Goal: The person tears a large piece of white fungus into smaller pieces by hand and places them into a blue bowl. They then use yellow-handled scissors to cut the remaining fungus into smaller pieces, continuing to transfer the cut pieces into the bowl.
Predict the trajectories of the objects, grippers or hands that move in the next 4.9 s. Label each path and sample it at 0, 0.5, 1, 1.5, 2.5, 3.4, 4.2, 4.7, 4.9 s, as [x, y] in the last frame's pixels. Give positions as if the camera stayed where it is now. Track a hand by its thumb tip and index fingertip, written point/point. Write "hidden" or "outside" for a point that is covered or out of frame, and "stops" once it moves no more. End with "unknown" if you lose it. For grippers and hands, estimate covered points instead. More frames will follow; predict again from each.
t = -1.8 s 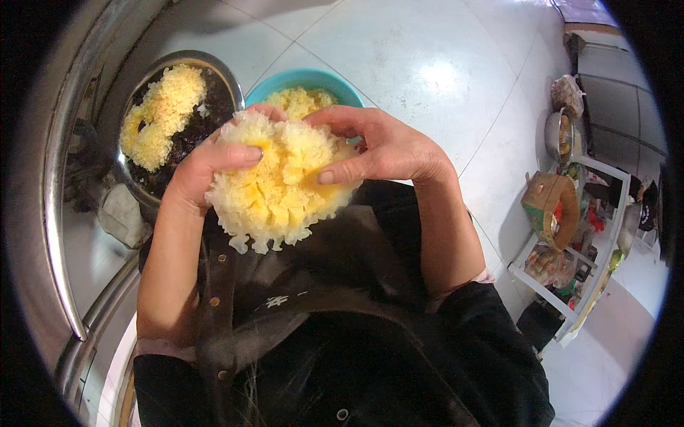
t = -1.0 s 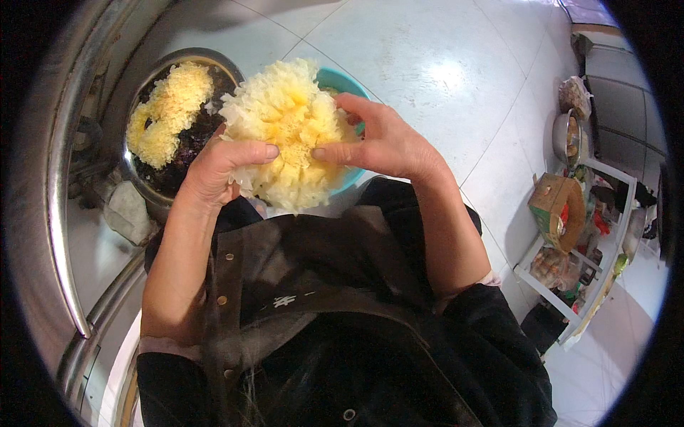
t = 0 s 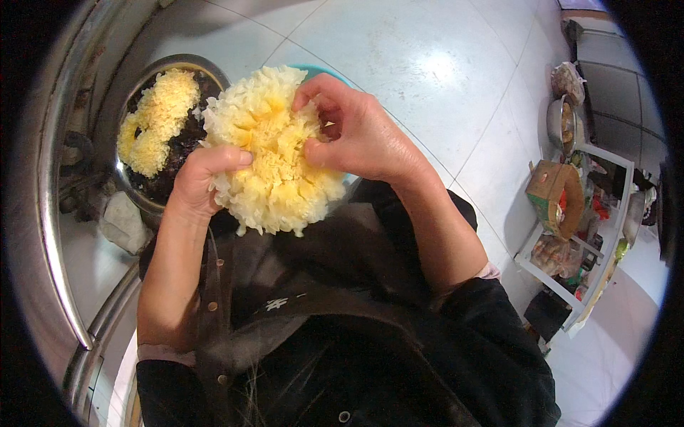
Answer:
large yellow-white fungus: [273, 152] [267, 148] [263, 148] [268, 152] [274, 166] [271, 162] [276, 177] [274, 175] [273, 170]
left hand: [241, 155]/[267, 127] [228, 153]/[256, 121] [232, 154]/[257, 124] [238, 154]/[261, 124] [251, 175]/[275, 131] [249, 166]/[271, 129] [260, 181]/[285, 139] [256, 177]/[280, 145] [254, 171]/[279, 137]
right hand: [313, 148]/[302, 113] [323, 118]/[309, 95] [323, 118]/[316, 101] [307, 141]/[297, 132] [296, 141]/[285, 118] [310, 126]/[304, 94] [296, 136]/[292, 124] [319, 102]/[316, 99] [330, 97]/[326, 89]

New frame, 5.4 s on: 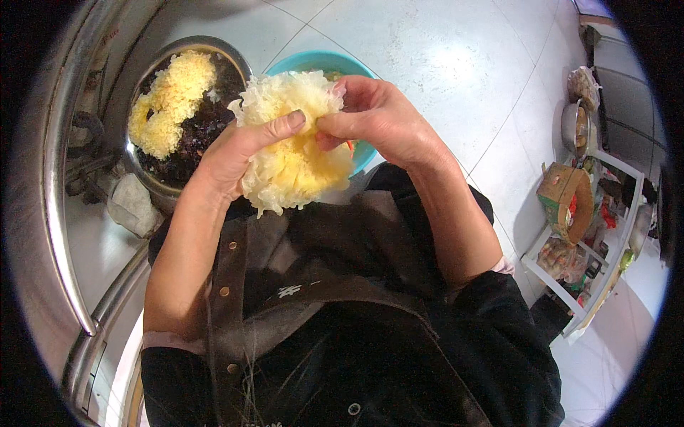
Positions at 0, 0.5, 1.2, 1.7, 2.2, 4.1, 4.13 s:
large yellow-white fungus: [293, 142] [291, 150] [292, 145] [296, 146] [294, 152] [297, 168] [298, 168]
left hand: [302, 120]/[308, 107] [297, 133]/[305, 124] [291, 133]/[303, 120] [306, 138]/[315, 114] [302, 143]/[310, 120] [309, 136]/[306, 110] [309, 136]/[309, 110]
right hand: [321, 124]/[318, 111] [308, 142]/[311, 136] [333, 120]/[329, 116] [343, 112]/[332, 80] [332, 96]/[331, 93] [323, 138]/[322, 124] [322, 140]/[321, 126]

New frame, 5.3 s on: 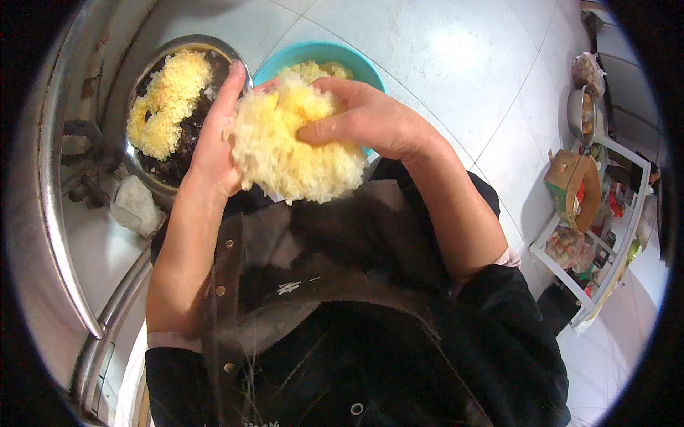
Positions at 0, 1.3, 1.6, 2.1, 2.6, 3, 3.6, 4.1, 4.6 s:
large yellow-white fungus: [295, 141] [290, 138] [287, 143] [291, 152] [290, 141] [286, 135] [279, 132] stops
left hand: [237, 67]/[292, 80] [282, 139]/[298, 115] [287, 145]/[302, 112] [290, 154]/[304, 116] [285, 142]/[302, 110] [281, 138]/[295, 109] [277, 135]/[289, 102] stops
right hand: [302, 131]/[301, 105] [352, 89]/[348, 79] [308, 132]/[295, 96] [311, 132]/[303, 116] [344, 101]/[339, 94] [350, 93]/[352, 93] [319, 132]/[314, 119] [345, 99]/[336, 88] [309, 114]/[309, 94]

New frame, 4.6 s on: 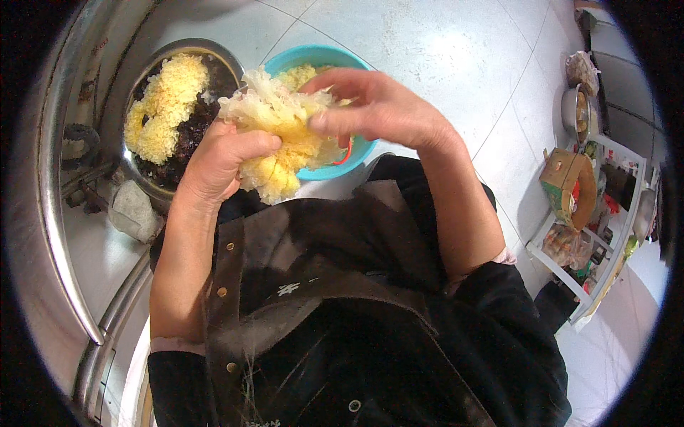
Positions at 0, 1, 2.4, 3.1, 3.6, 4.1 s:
large yellow-white fungus: [278, 133] [285, 143] [286, 129] [274, 121] [265, 113] [267, 114]
left hand: [274, 138]/[286, 103] [281, 152]/[300, 74] [288, 124]/[294, 95] [273, 123]/[278, 88] [274, 118]/[270, 81] [273, 118]/[275, 85]
right hand: [310, 118]/[309, 97] [320, 94]/[318, 82] [308, 110]/[307, 117] [342, 90]/[340, 87] [309, 131]/[306, 104] [318, 116]/[307, 106]

